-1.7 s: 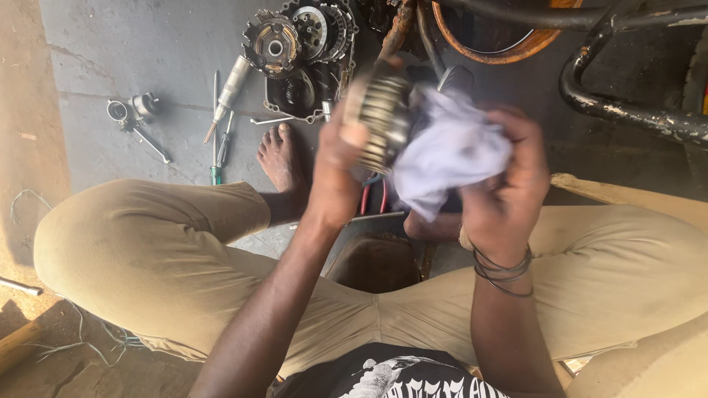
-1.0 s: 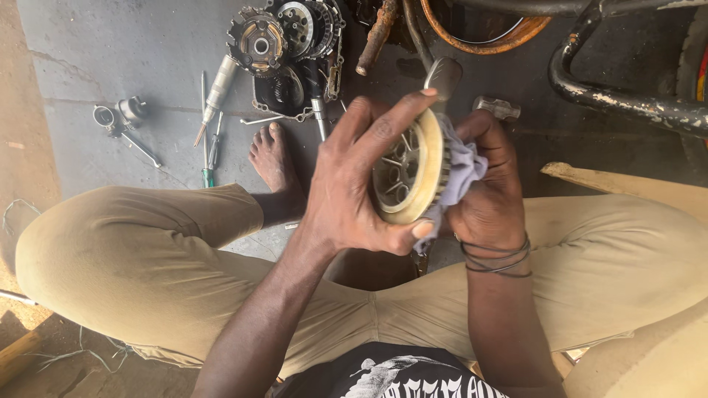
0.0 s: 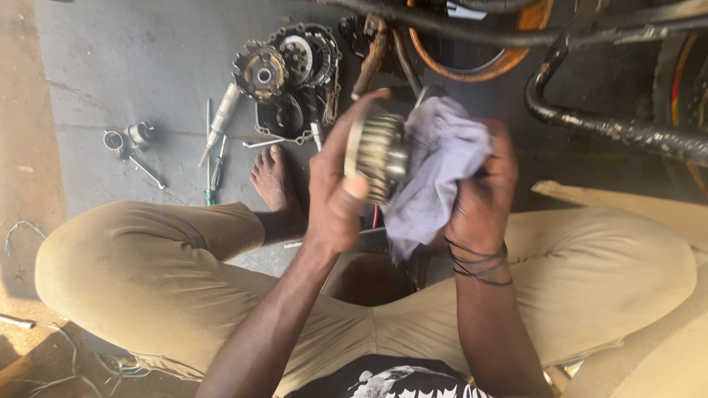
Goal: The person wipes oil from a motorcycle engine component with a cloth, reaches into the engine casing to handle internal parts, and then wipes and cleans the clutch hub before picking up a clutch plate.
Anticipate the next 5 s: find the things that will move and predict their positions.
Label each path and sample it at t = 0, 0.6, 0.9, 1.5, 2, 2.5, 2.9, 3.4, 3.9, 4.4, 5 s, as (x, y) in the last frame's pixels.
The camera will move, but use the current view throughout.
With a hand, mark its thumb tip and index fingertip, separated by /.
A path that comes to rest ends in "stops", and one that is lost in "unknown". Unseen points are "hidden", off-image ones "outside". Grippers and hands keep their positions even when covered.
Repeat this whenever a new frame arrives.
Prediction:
splined metal clutch hub: (378, 155) (320, 143) (343, 127) (403, 177) (387, 156) (335, 131) (349, 139) (377, 147) (369, 140) (347, 143) (351, 138)
lavender cloth rag: (438, 168) (368, 164) (392, 183) (479, 151) (426, 176) (394, 193) (385, 189) (408, 204) (391, 196) (378, 183) (372, 196)
left hand: (366, 185)/(379, 101) (289, 148)/(323, 98) (350, 157)/(320, 78) (429, 222)/(402, 110) (350, 169)/(398, 118) (294, 141)/(340, 120) (355, 161)/(321, 84) (419, 187)/(357, 80) (393, 173)/(344, 81) (308, 129)/(356, 110) (348, 157)/(337, 86)
right hand: (444, 157)/(454, 139) (371, 195)/(388, 167) (398, 201)/(413, 174) (492, 164)/(510, 117) (454, 189)/(471, 151) (404, 202)/(406, 185) (391, 196)/(388, 175) (420, 183)/(416, 159) (405, 187)/(407, 160) (397, 168)/(386, 146) (385, 192)/(380, 177)

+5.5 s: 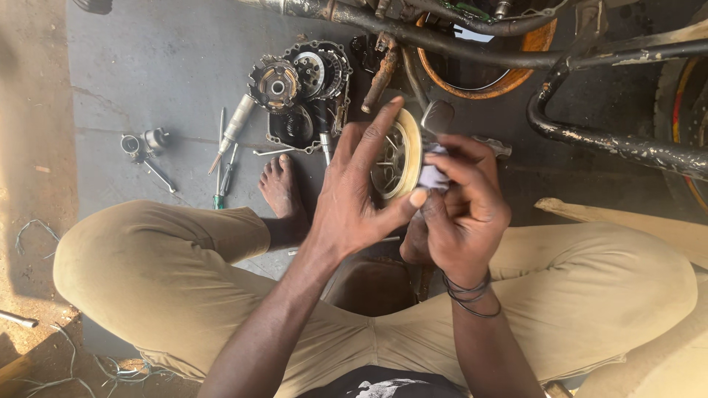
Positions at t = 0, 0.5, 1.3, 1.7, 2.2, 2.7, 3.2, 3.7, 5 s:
splined metal clutch hub: (397, 158) (440, 211) (408, 163) (417, 177) (431, 193) (418, 197) (438, 185) (439, 191) (397, 161)
lavender cloth rag: (435, 170) (476, 160) (426, 185) (443, 204) (471, 179) (456, 181) (481, 181) (475, 169) (456, 163)
left hand: (427, 201)/(393, 102) (448, 271)/(449, 154) (405, 185)/(396, 127) (426, 235)/(415, 121) (439, 252)/(429, 140) (417, 251)/(443, 169) (433, 247)/(432, 127) (420, 252)/(449, 149) (414, 216)/(400, 118)
right hand: (423, 185)/(429, 158) (473, 154)/(477, 141) (394, 206)/(423, 125) (417, 228)/(437, 143) (451, 200)/(463, 133) (453, 200)/(432, 149) (460, 202)/(475, 132) (468, 209)/(479, 142) (437, 185)/(486, 140)

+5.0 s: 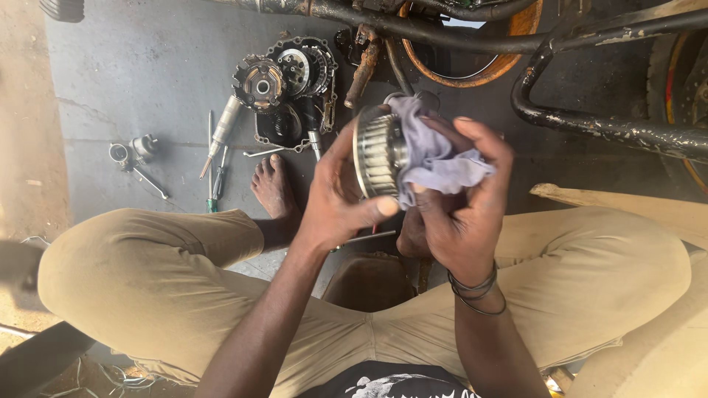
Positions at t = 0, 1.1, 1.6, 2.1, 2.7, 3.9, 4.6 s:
splined metal clutch hub: (379, 156) (367, 154) (368, 160) (380, 171) (355, 175) (361, 156) (377, 171)
lavender cloth rag: (437, 155) (506, 161) (415, 174) (434, 208) (406, 173) (404, 202) (421, 187)
left hand: (398, 211)/(381, 112) (351, 210)/(367, 135) (367, 220)/(372, 120) (371, 236)/(371, 119) (392, 239)/(333, 116) (379, 202)/(347, 115) (409, 226)/(349, 121)
right hand: (420, 179)/(466, 130) (595, 153)/(553, 131) (394, 208)/(422, 162) (454, 230)/(449, 199) (391, 237)/(408, 208) (391, 214)/(388, 194) (425, 211)/(406, 167)

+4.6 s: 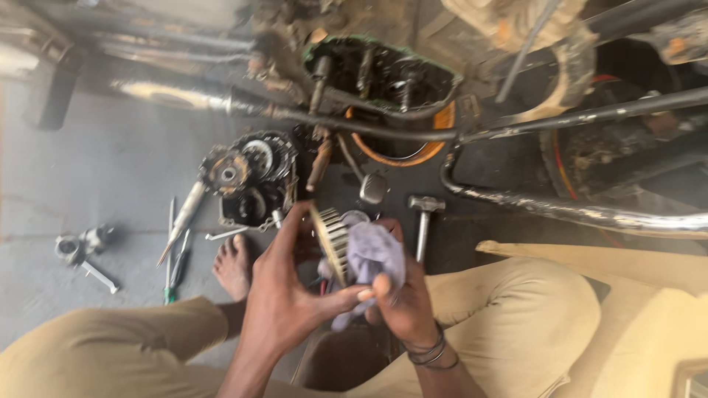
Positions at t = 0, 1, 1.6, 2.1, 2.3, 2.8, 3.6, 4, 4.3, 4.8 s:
splined metal clutch hub: (335, 245) (334, 265) (357, 273) (365, 272) (365, 269) (351, 264) (350, 287) (362, 286) stops
lavender cloth rag: (374, 256) (370, 267) (389, 261) (400, 260) (399, 259) (389, 282) (388, 278) (399, 265) (396, 261) (393, 260)
left hand: (366, 293)/(308, 204) (361, 316)/(312, 204) (357, 315)/(347, 224) (385, 327)/(335, 219) (387, 327)/(334, 215) (369, 316)/(323, 223) (375, 353)/(324, 225) (365, 338)/(338, 228) (363, 334)/(340, 226) (358, 335)/(339, 227)
right hand: (379, 279)/(361, 239) (377, 265)/(352, 239) (382, 255)/(361, 242) (396, 272)/(381, 245) (409, 279)/(382, 245) (407, 313)/(376, 255) (392, 302)/(363, 253) (399, 282)/(362, 243) (394, 277)/(362, 241) (404, 276)/(363, 242)

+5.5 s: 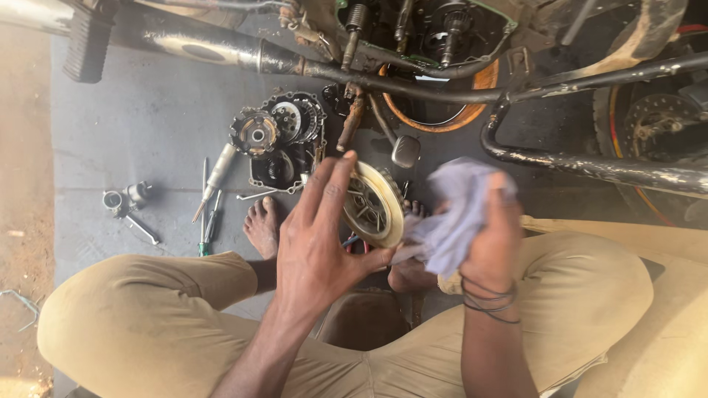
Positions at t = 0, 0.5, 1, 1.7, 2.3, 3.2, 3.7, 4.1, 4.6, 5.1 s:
splined metal clutch hub: (368, 206) (384, 220) (371, 204) (389, 217) (377, 222) (363, 209) (351, 209) (372, 236) (368, 220) (356, 196)
lavender cloth rag: (456, 213) (420, 214) (420, 223) (436, 233) (431, 210) (411, 246) (374, 245) (401, 222) (397, 209) (385, 250)
left hand: (392, 249)/(347, 152) (390, 269)/(368, 170) (375, 254)/(368, 159) (414, 303)/(367, 167) (411, 292)/(369, 169) (407, 264)/(340, 155) (379, 256)/(367, 173) (398, 302)/(378, 183) (404, 287)/(364, 173) (397, 220)/(343, 161)
right hand: (487, 187)/(464, 186) (412, 210)/(399, 181) (430, 199)/(418, 183) (434, 207)/(424, 182) (433, 219)/(427, 200) (400, 250)/(388, 230) (385, 300)/(362, 218) (388, 302)/(384, 192) (399, 282)/(387, 187) (396, 232)/(389, 214)

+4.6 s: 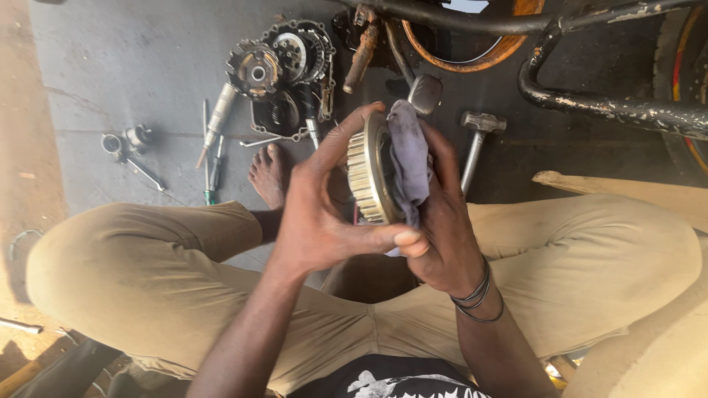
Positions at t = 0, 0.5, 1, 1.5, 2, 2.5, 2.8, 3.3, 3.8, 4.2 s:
splined metal clutch hub: (374, 170) (362, 144) (349, 125) (360, 140) (354, 130) (359, 167) (365, 168) (262, 104) (222, 110) (261, 98)
lavender cloth rag: (408, 158) (392, 206) (419, 189) (426, 162) (417, 197) (485, 172) (411, 189) (364, 199) (341, 183) (380, 308)
left hand: (411, 247)/(372, 116) (408, 173)/(350, 104) (400, 155)/(330, 80) (370, 209)/(357, 83) (407, 202)/(333, 75) (359, 260)/(354, 91) (401, 248)/(364, 108) (344, 146)/(233, 66) (274, 122)/(209, 75) (289, 130)/(219, 81)
right hand: (405, 240)/(399, 135) (406, 187)/(400, 168) (438, 185)/(433, 170) (430, 187)/(433, 162) (435, 206)/(431, 179) (505, 187)/(506, 170) (402, 208)/(403, 170) (360, 182)/(364, 166) (349, 178)/(355, 167) (428, 303)/(438, 280)

